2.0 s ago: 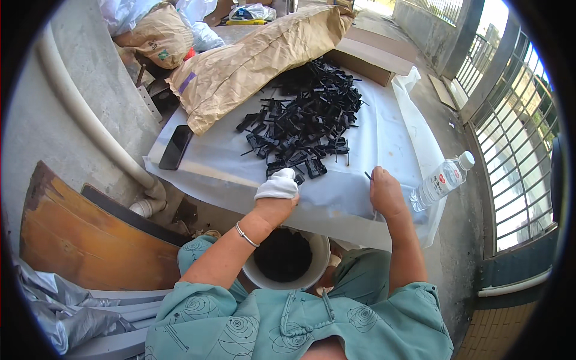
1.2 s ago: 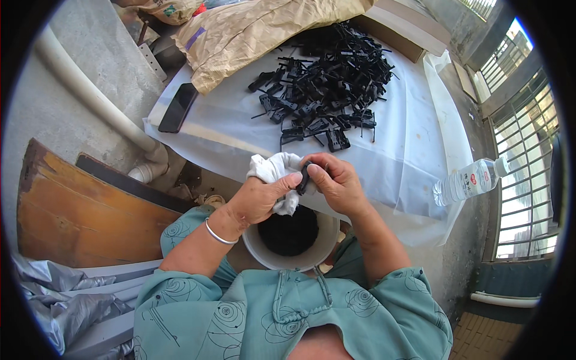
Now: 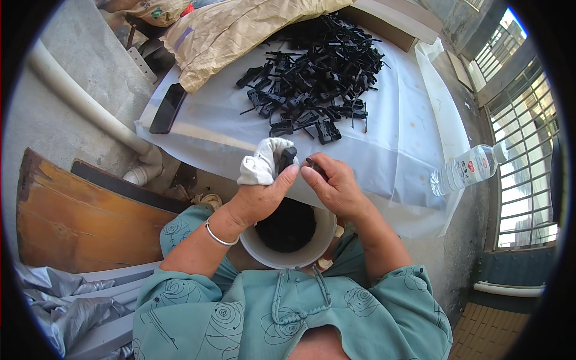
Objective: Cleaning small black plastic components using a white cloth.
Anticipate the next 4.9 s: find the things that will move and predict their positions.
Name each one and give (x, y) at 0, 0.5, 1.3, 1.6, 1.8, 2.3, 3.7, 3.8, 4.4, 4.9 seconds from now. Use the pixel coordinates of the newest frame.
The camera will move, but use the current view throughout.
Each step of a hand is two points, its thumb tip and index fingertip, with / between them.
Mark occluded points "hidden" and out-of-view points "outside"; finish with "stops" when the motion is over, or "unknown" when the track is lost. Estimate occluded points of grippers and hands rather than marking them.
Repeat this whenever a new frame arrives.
small black plastic component: (287, 158) (294, 168) hidden hidden hidden hidden hidden hidden hidden hidden
small black plastic component: (323, 132) (323, 132) (325, 132) (330, 137) (334, 137) (334, 137) (333, 140) (319, 156) (305, 168) (298, 166)
left hand: (294, 167)/(290, 147) (296, 177)/(305, 158) (298, 179)/(300, 167) (279, 151)/(294, 150) (271, 145)/(303, 141) (260, 133)/(289, 125) (289, 164)/(302, 169) (291, 158)/(303, 162) (304, 182)/(308, 165) (297, 175)/(299, 159)
right hand: (306, 169)/(305, 172) (302, 170)/(307, 172) (328, 138)/(336, 134) (333, 145)/(340, 134) (316, 158)/(322, 140) (265, 248)/(258, 247) (337, 150)/(339, 137) (328, 164)/(326, 149) (305, 166)/(313, 171) (306, 170)/(308, 181)

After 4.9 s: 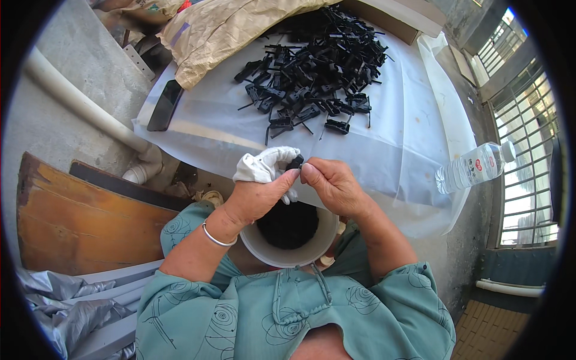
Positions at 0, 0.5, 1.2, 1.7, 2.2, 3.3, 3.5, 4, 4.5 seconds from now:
small black plastic component: (281, 124) (281, 124) (281, 124) (281, 124) (282, 119) (294, 160) (297, 159) (296, 160) (292, 165)
left hand: (295, 173)/(297, 156) (294, 167)/(290, 147) (299, 178)/(309, 157) (292, 181)/(296, 162) (279, 127)/(281, 109) (293, 167)/(297, 147) (296, 169)/(295, 148) (298, 172)/(306, 149) (295, 178)/(301, 158)
right hand: (304, 167)/(307, 179) (303, 163)/(304, 173) (305, 172)/(309, 170) (295, 172)/(301, 179) (297, 157)/(302, 150) (297, 160)/(299, 173) (299, 162)/(298, 175) (304, 166)/(310, 163) (297, 168)/(302, 177)

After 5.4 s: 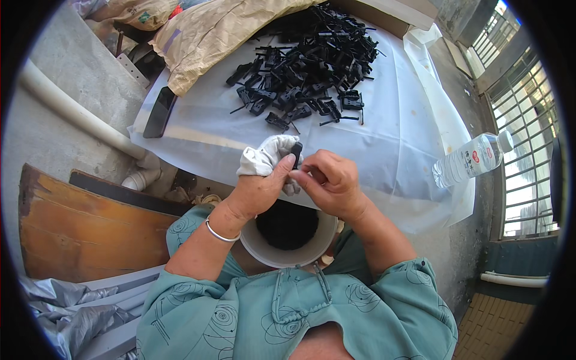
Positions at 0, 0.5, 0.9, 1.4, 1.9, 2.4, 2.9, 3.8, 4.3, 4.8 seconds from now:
small black plastic component: (296, 153) (290, 161) (272, 147) (282, 161) (281, 167) hidden hidden hidden hidden hidden
small black plastic component: (331, 110) (331, 110) (331, 110) (331, 110) (331, 110) (331, 113) (293, 151) (293, 159) (279, 147) (286, 161)
left hand: (294, 160)/(297, 146) (291, 170)/(290, 146) (277, 153)/(275, 140) (285, 171)/(294, 155) (285, 177)/(288, 157) (289, 171)/(293, 156) (297, 155)/(295, 139) (293, 167)/(293, 148) (281, 155)/(282, 134) (291, 171)/(299, 155)
right hand: (296, 172)/(305, 165) (293, 162)/(298, 173) (301, 168)/(301, 165) (296, 165)/(303, 171) (285, 168)/(290, 178) (348, 130)/(353, 130) (305, 166)/(310, 164) (297, 159)/(301, 168) (301, 168)/(303, 165) (300, 165)/(305, 171)

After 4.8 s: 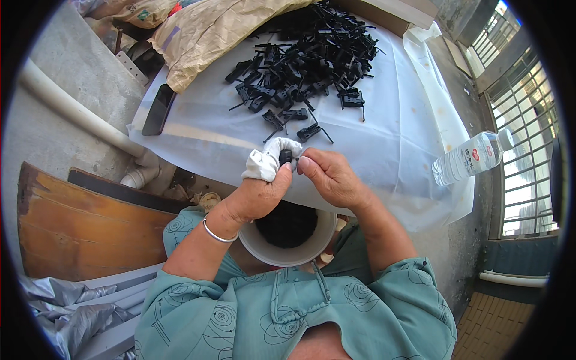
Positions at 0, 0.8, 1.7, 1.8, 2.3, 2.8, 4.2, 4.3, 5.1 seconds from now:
small black plastic component: (308, 132) (310, 130) (285, 149) (288, 150) (288, 157) (269, 148) hidden hidden hidden
small black plastic component: (273, 120) (273, 120) (273, 120) (273, 120) (273, 120) (273, 120) (261, 129) (261, 132) (275, 155)
left hand: (290, 168)/(298, 152) (283, 167)/(289, 152) (291, 157)/(281, 145) (292, 159)/(284, 145) (289, 169)/(289, 150) (278, 156)/(274, 139) (263, 136)/(256, 120) (264, 137)/(257, 121) (279, 163)/(276, 142)
right hand: (299, 162)/(304, 168) (335, 136)/(341, 138) (285, 182)/(290, 175) (288, 175)/(296, 171) (297, 159)/(305, 167) (297, 164)/(297, 164) (290, 148)/(282, 144) (288, 153)/(280, 150) (280, 154)/(286, 165)

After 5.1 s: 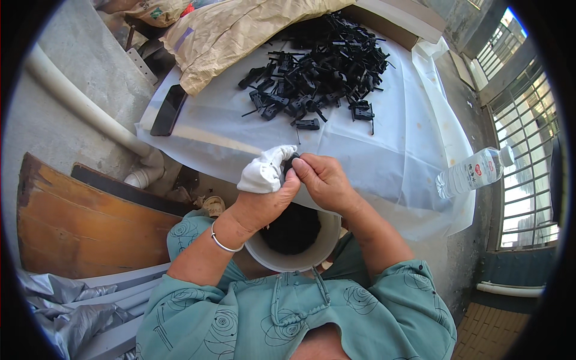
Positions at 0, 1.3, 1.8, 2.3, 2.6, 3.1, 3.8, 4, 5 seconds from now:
small black plastic component: (307, 124) (307, 124) (308, 124) (282, 152) (297, 165) (294, 165) (289, 161) (287, 161) hidden
left hand: (291, 172)/(289, 151) (287, 175)/(292, 157) (288, 165)/(288, 162) (275, 145)/(282, 139) (291, 161)/(294, 149) (294, 173)/(295, 152) (290, 164)/(297, 144) (291, 170)/(298, 155) (288, 174)/(291, 167)
right hand: (293, 162)/(298, 173) (290, 170)/(294, 180) (297, 143)/(310, 140) (298, 177)/(302, 167) (295, 161)/(306, 164) (295, 166)/(296, 178) (298, 170)/(300, 166) (300, 163)/(306, 170) (323, 126)/(324, 112)

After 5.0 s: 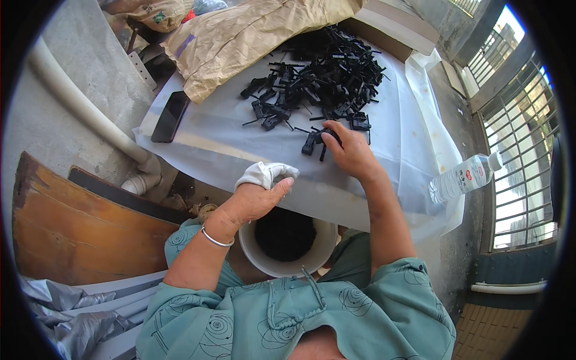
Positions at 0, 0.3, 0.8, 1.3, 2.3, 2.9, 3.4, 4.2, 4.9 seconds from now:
small black plastic component: (332, 136) (357, 140) (320, 178) (312, 169) (285, 157) (294, 172) hidden hidden hidden
small black plastic component: (321, 137) (340, 138) (341, 135) (341, 135) (341, 135) (341, 135) (347, 125) (304, 165) (288, 157)
left hand: (292, 181)/(294, 175) (304, 169)/(310, 166) (301, 166)/(314, 171) (309, 181)/(312, 164) (290, 165)/(294, 149) (300, 183)/(302, 168) (298, 171)/(297, 154) (303, 178)/(302, 162) (291, 166)/(289, 149)
right hand: (326, 137)/(325, 123) (346, 137)/(346, 133) (313, 184)/(315, 165) (312, 165)/(323, 170) (307, 179)/(307, 165) (298, 174)/(302, 183) (342, 150)/(347, 151) (315, 168)/(316, 178) (305, 182)/(305, 178)

